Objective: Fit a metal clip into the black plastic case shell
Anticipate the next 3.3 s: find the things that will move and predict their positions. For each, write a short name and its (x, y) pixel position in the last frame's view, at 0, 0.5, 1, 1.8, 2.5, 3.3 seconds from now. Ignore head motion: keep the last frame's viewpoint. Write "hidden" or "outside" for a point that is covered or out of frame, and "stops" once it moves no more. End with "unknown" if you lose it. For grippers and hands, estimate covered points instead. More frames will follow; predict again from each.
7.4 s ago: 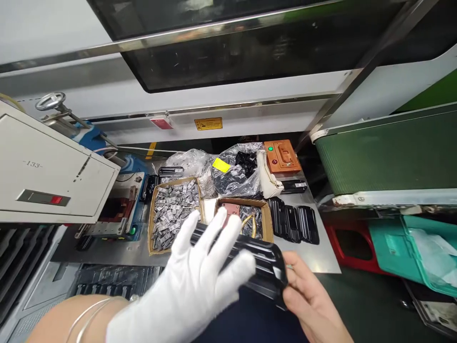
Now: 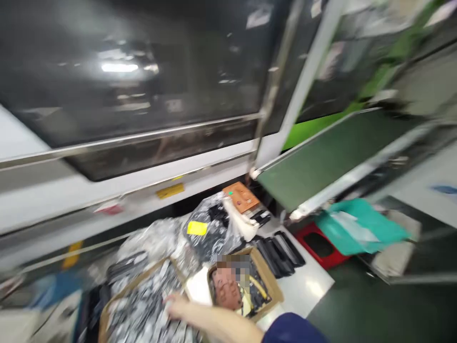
black plastic case shell: hidden outside outside outside outside (224, 327)
small metal clip: hidden (240, 302) outside outside outside (236, 332)

